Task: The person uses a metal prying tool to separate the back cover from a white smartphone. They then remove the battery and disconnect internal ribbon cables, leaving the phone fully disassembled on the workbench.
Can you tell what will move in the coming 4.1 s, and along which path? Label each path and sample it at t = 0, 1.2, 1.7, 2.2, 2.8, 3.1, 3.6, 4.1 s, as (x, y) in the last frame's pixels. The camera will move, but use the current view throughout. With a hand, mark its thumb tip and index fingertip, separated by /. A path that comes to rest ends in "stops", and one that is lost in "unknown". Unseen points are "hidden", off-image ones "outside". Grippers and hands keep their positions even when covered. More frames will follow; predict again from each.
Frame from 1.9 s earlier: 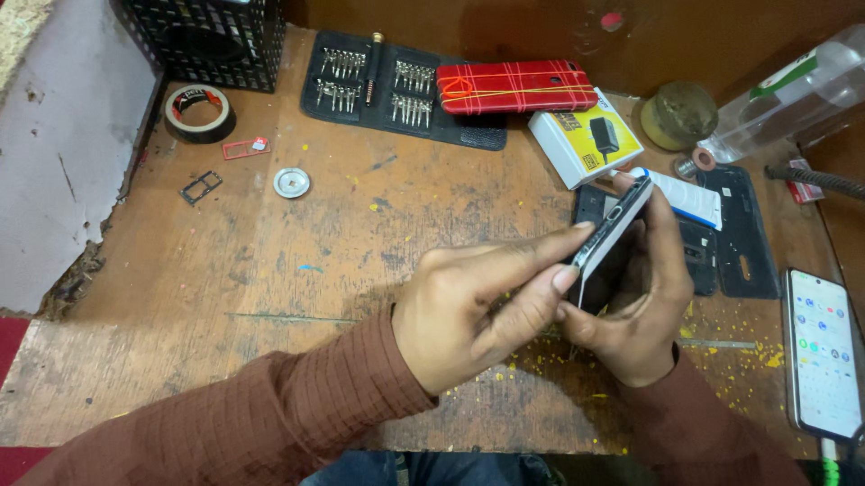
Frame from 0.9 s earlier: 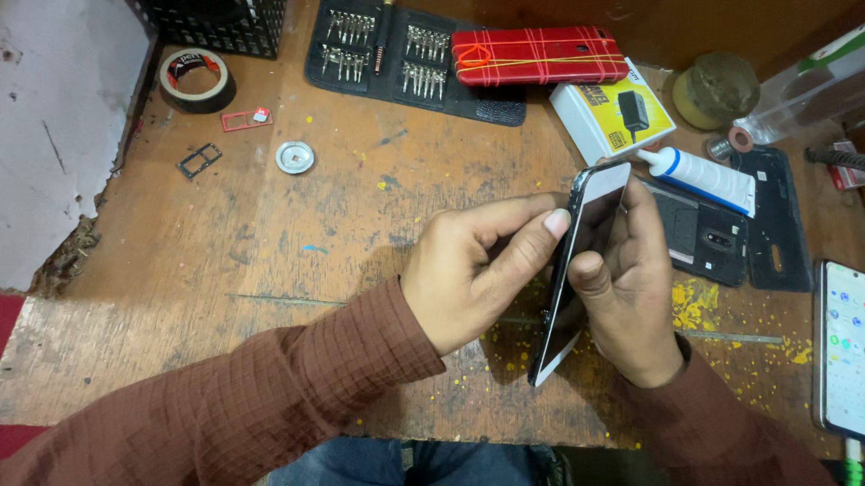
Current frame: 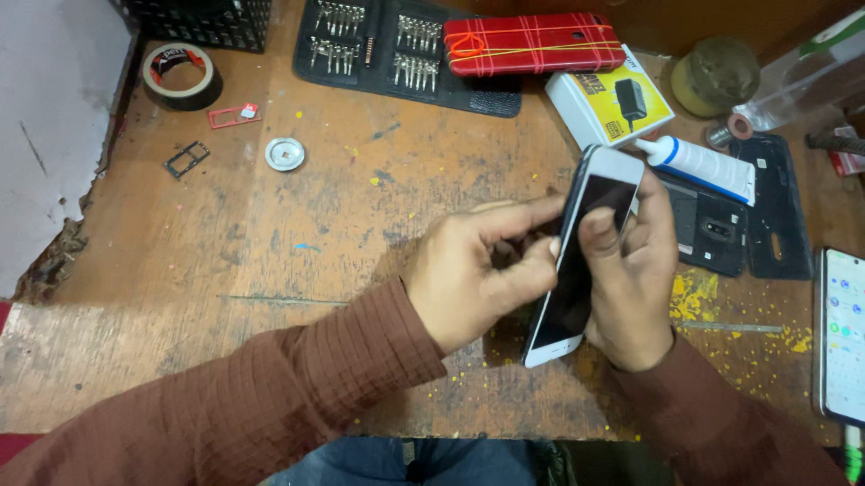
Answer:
white smartphone: (581, 257) (608, 236) (606, 234) (608, 234) (612, 232) (608, 233) (614, 223) (614, 228)
left hand: (554, 258)/(567, 204) (555, 274)/(556, 265) (559, 270)/(566, 261) (548, 274)/(548, 255) (566, 266)/(575, 247) (567, 263)/(571, 246) (565, 275)/(574, 263) (560, 282)/(568, 271)
right hand: (604, 218)/(607, 169) (566, 228)/(646, 153) (578, 214)/(639, 153) (578, 222)/(660, 159) (622, 212)/(656, 150) (613, 204)/(648, 145) (639, 186)/(647, 154) (625, 197)/(651, 149)

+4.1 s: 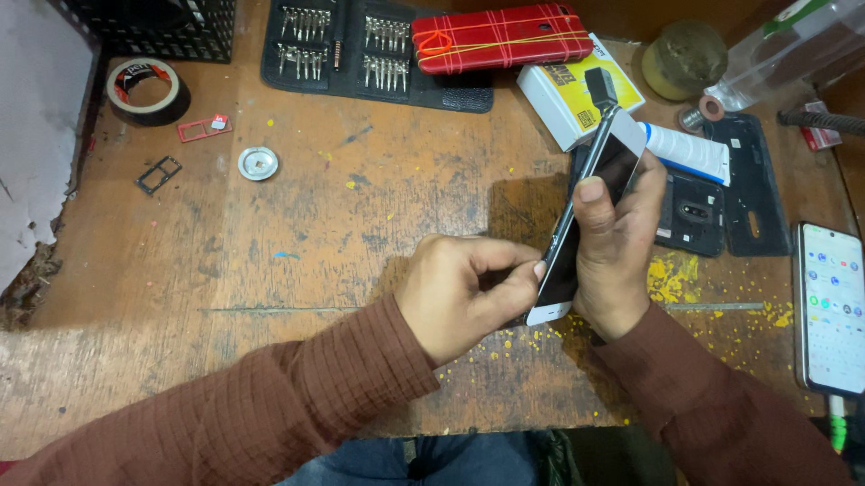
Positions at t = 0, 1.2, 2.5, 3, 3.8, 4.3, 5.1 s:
white smartphone: (585, 219) (589, 212) (593, 212) (599, 207) (577, 227) (567, 234) (573, 227)
left hand: (535, 276)/(543, 264) (535, 287)/(554, 269) (530, 285)/(540, 268) (530, 277)/(533, 265) (533, 261)/(543, 249) (526, 255)/(535, 225) (526, 266)/(532, 269)
right hand: (592, 187)/(619, 137) (592, 183)/(619, 131) (583, 188)/(630, 136) (586, 184)/(638, 138) (580, 211)/(613, 144) (558, 219)/(605, 140) (583, 207)/(615, 152)

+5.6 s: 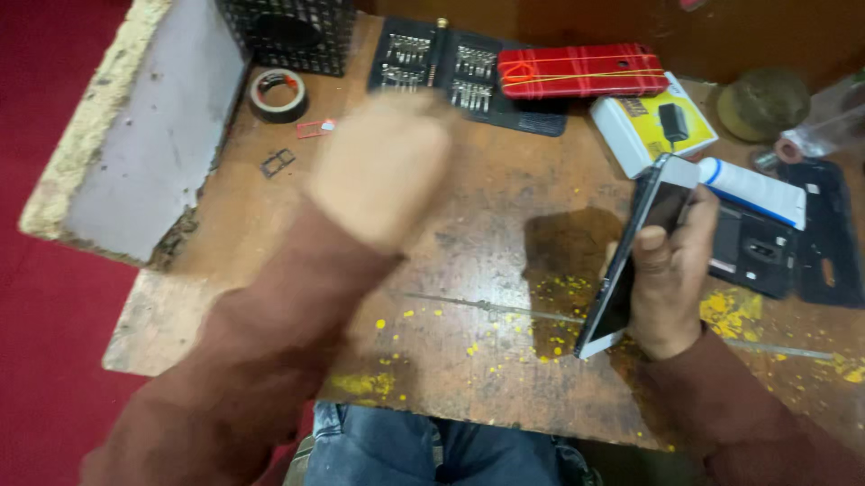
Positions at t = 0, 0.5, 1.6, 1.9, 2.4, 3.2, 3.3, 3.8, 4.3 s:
white smartphone: (635, 257) (631, 264) (643, 259) (638, 261) (631, 256) (636, 250) (635, 251) (653, 258) (650, 253)
round metal prying tool: (357, 162) (364, 164) (615, 228) (621, 230) (613, 215) (615, 208) (613, 190) (603, 191) (615, 233)
left hand: (445, 164)/(453, 143) (334, 177)/(349, 151) (614, 220)/(615, 208) (622, 228)/(615, 221) (613, 230)/(616, 192) (608, 217)/(615, 184) (586, 198)/(598, 183) (585, 217)/(589, 194) (605, 237)/(615, 211)
right hand: (648, 236)/(668, 176) (637, 245)/(664, 177) (579, 269)/(703, 197) (564, 287)/(677, 199) (568, 278)/(676, 189) (570, 268)/(679, 171) (567, 274)/(680, 173) (579, 295)/(705, 193) (573, 270)/(691, 194)

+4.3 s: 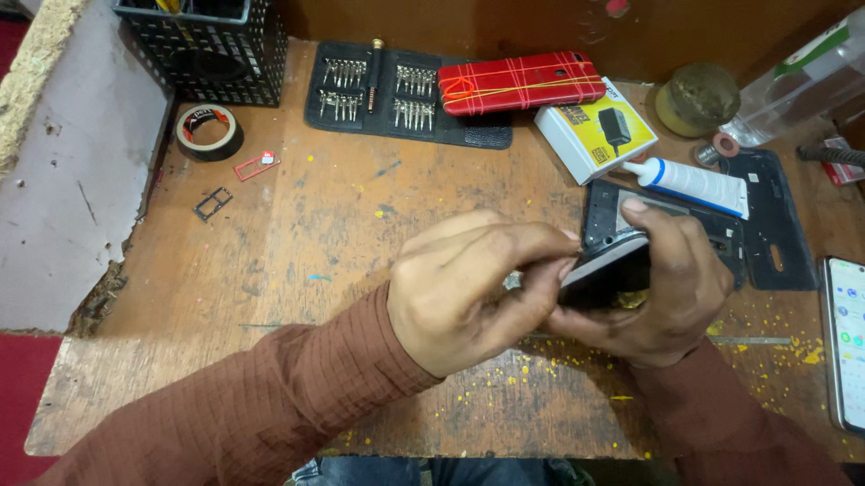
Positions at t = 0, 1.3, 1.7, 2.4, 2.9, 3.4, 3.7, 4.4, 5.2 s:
white smartphone: (605, 267) (593, 266) (591, 267) (568, 262) (557, 264) (568, 266) (581, 269) (622, 297) (613, 302)
round metal prying tool: (568, 251) (549, 239) (550, 240) hidden hidden hidden hidden (567, 314) (572, 319)
left hand: (553, 264)/(557, 240) (554, 263)/(526, 249) (550, 261)/(526, 250) (531, 244)/(512, 246) (524, 242)/(512, 233) (526, 252)/(513, 246) (533, 260)/(515, 259) (558, 314)/(543, 315) (566, 324)/(540, 337)
right hand: (533, 290)/(637, 205) (528, 273)/(625, 196) (530, 274)/(622, 201) (516, 278)/(587, 195) (512, 279)/(576, 200) (519, 285)/(577, 201) (520, 302)/(598, 206) (554, 293)/(656, 267) (555, 307)/(647, 278)

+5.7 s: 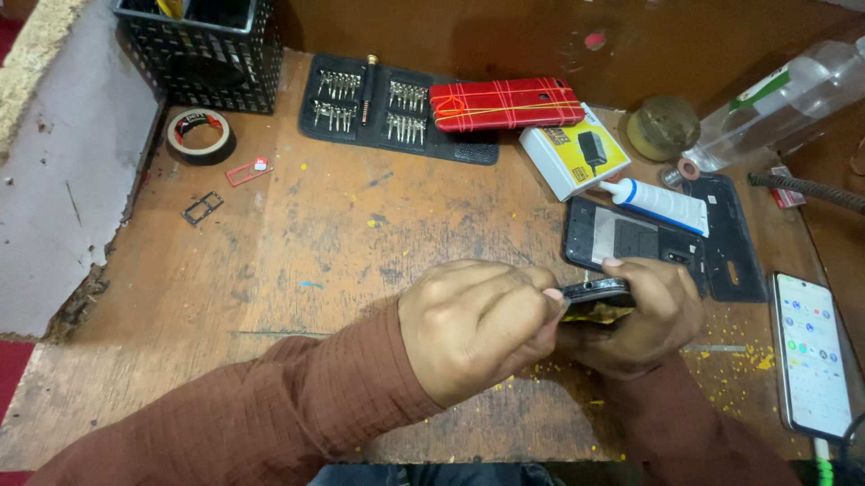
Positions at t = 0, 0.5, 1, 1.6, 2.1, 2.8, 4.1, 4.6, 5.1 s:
white smartphone: (595, 297) (591, 289) (609, 303) (615, 303) (628, 305) (621, 295) (616, 280) (633, 236) (615, 229)
round metal prying tool: (560, 304) (554, 298) (555, 312) (563, 321) (569, 338) (562, 320) (545, 289) (548, 284) (550, 280)
left hand: (552, 308)/(541, 300) (544, 317)/(537, 293) (553, 319)/(528, 319) (552, 317)/(523, 324) (551, 337)/(534, 330) (546, 325)/(519, 320) (541, 302)/(514, 289) (566, 343)/(564, 320) (537, 290)/(543, 265)
right hand: (527, 311)/(620, 271) (530, 300)/(622, 261) (546, 301)/(649, 281) (534, 326)/(653, 281) (549, 338)/(670, 273) (543, 326)/(670, 264) (546, 297)/(641, 233) (687, 207)/(665, 189) (664, 214)/(628, 195)

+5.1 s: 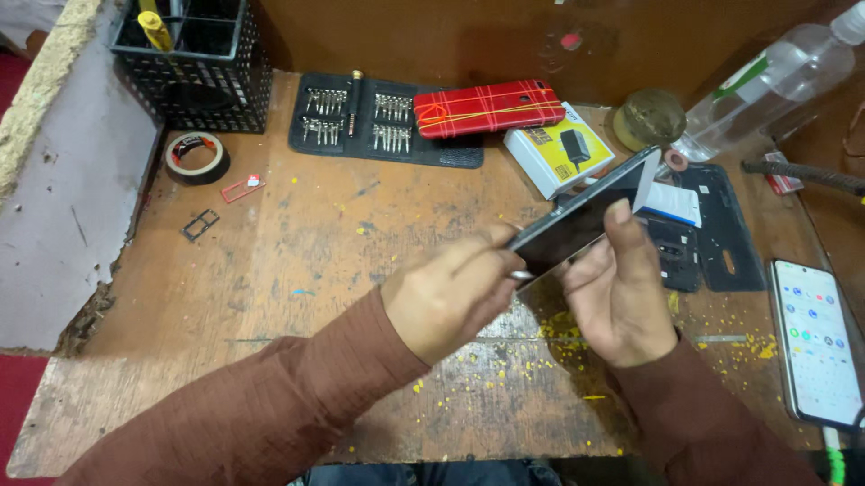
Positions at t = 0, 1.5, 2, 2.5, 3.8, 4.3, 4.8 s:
white smartphone: (584, 220) (524, 283) (522, 283) (528, 283) (527, 279) (510, 290) (536, 271)
round metal prying tool: (520, 274) (479, 230) (473, 231) (478, 247) hidden hidden (475, 239)
left hand: (510, 285)/(512, 259) (468, 231)/(453, 224) (474, 238)/(480, 212) (484, 252)/(468, 241) (480, 244)/(478, 228) (484, 221)/(479, 205) (479, 244)/(474, 222)
right hand: (632, 203)/(600, 187) (525, 269)/(509, 234) (531, 259)/(501, 235) (545, 254)/(526, 231) (515, 259)/(518, 234) (506, 263)/(503, 230) (568, 246)/(539, 229)

